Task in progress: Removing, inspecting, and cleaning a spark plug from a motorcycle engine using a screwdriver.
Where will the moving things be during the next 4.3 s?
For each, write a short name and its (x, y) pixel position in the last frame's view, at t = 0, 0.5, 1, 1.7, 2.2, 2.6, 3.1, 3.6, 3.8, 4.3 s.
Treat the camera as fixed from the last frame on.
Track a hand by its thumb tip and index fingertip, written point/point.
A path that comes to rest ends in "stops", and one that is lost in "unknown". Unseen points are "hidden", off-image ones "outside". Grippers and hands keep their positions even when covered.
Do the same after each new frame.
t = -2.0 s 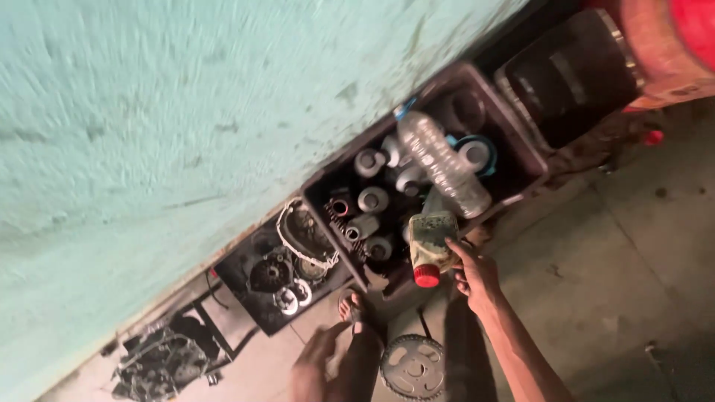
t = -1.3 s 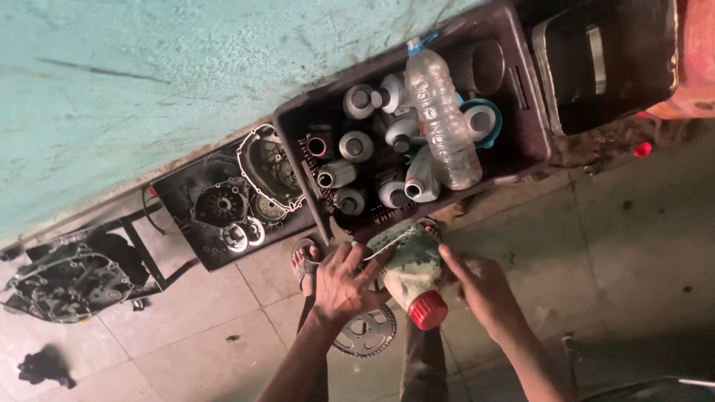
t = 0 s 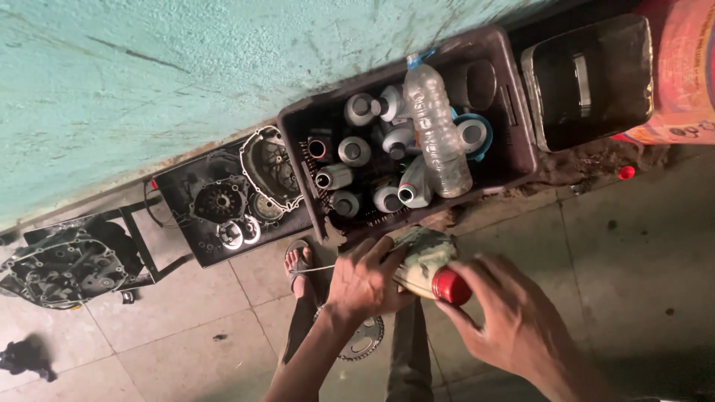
grimy plastic oil bottle: (422, 260) (427, 260) (433, 266) (436, 265) (435, 265) (430, 266) (410, 260) (402, 266) (399, 256) (402, 234)
red bottle cap: (451, 286) (453, 290) (519, 261) (505, 271) (492, 281) (465, 307) (447, 287) (439, 293) (440, 278) (430, 261)
thin metal wire: (317, 269) (321, 267) (402, 226) (399, 238) (400, 235) (399, 242) (288, 281) (287, 291) stops
left hand: (416, 285)/(407, 244) (417, 288)/(406, 242) (414, 290)/(404, 240) (415, 292)/(410, 239) (419, 291)/(409, 237) (421, 294)/(406, 242) (396, 281)/(386, 248) (392, 291)/(384, 253) (387, 290)/(377, 255) (391, 276)/(370, 224)
right hand: (447, 302)/(457, 269) (460, 311)/(462, 273) (510, 287)/(526, 245) (506, 291)/(504, 245) (493, 307)/(499, 255) (472, 326)/(461, 277) (441, 297)/(463, 274) (430, 314)/(442, 270) (420, 278)/(443, 270) (429, 247)/(441, 259)

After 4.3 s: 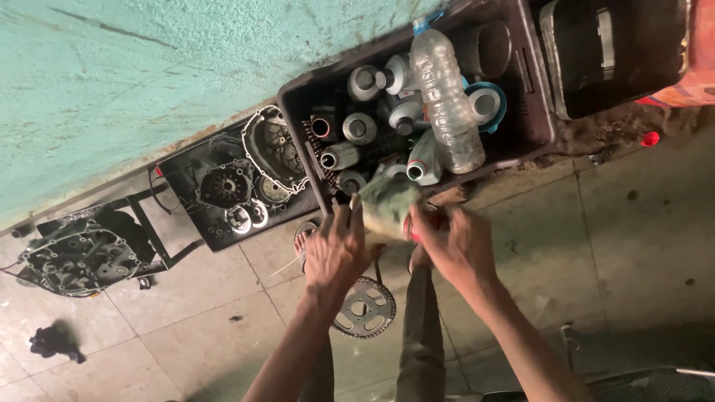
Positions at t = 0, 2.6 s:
right hand: (411, 214)/(425, 226) outside

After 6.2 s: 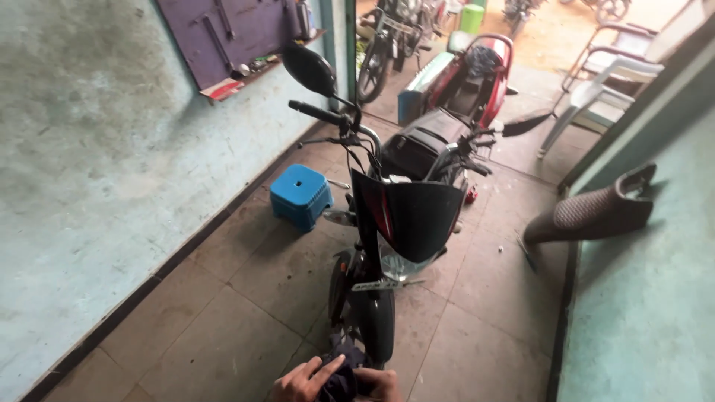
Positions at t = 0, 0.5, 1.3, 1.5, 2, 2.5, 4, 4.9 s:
thin metal wire: hidden hidden (253, 245) (238, 235) (228, 234) (219, 233) (281, 226) hidden
dark cloth rag: (342, 372) (365, 304) (335, 276) (332, 255) (285, 221) (244, 245) (284, 254) outside
spark plug: hidden hidden (262, 271) (251, 261) hidden hidden hidden hidden
left hand: (326, 382)/(338, 356) (356, 312)/(352, 291) (278, 258)/(258, 245) (273, 251)/(259, 232) (269, 245)/(274, 228) (215, 271)/(231, 233) (265, 257)/(269, 248) outside
right hand: (348, 401)/(360, 393) (371, 283)/(381, 262) (350, 277)/(356, 274) (353, 248)/(353, 249) (285, 208)/(290, 202) (252, 242)/(252, 225) (300, 275)/(311, 274) outside/(440, 399)

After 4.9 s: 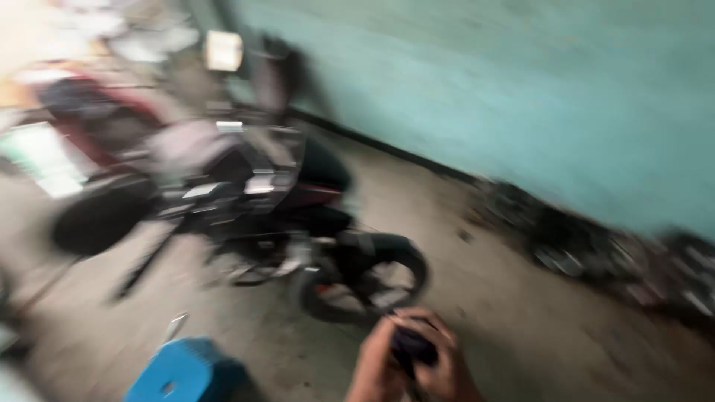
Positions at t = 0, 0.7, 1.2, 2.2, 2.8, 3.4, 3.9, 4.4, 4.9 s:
thin metal wire: hidden hidden hidden (457, 176) (451, 172) (364, 91) (232, 47) outside outside
dark cloth rag: (412, 346) (489, 234) (506, 196) (573, 131) (640, 100) (472, 52) outside (64, 4) hidden
spark plug: hidden hidden hidden hidden (490, 199) (428, 107) hidden hidden hidden
left hand: (405, 353)/(406, 320) (447, 264)/(456, 244) unknown
right hand: (419, 353)/(400, 319) (466, 258)/(481, 238) (482, 236)/(495, 243) (518, 185)/(518, 167) (564, 176)/(553, 153) (478, 122)/(453, 104) (299, 64)/(284, 45) (246, 110)/(218, 113) (155, 110)/(146, 121)

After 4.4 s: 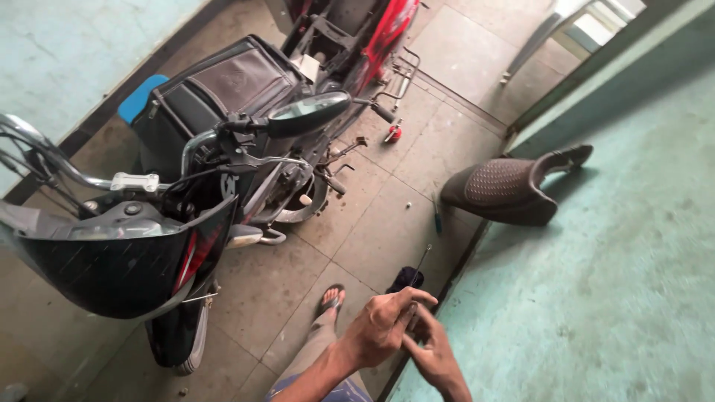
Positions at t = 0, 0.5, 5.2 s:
thin metal wire: (420, 268) (430, 178) (385, 196)
left hand: (414, 310)/(430, 300) (439, 185)/(449, 183) (360, 185)/(362, 182)
right hand: (400, 335)/(405, 309) (424, 253)/(421, 243) unknown

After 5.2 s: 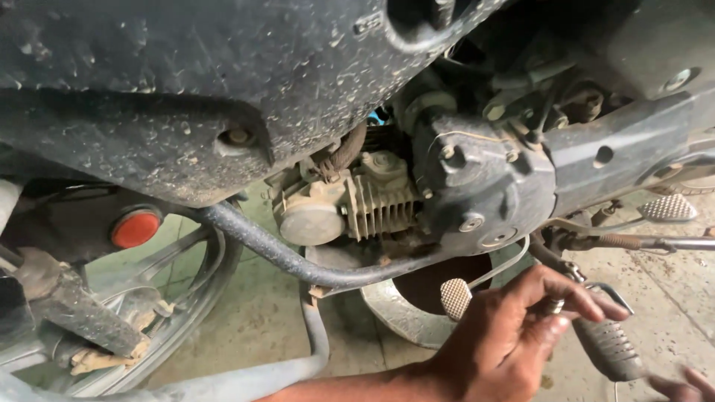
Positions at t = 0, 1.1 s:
spark plug: (551, 306) (587, 339)
left hand: (562, 316)/(587, 308) (610, 354)/(626, 360)

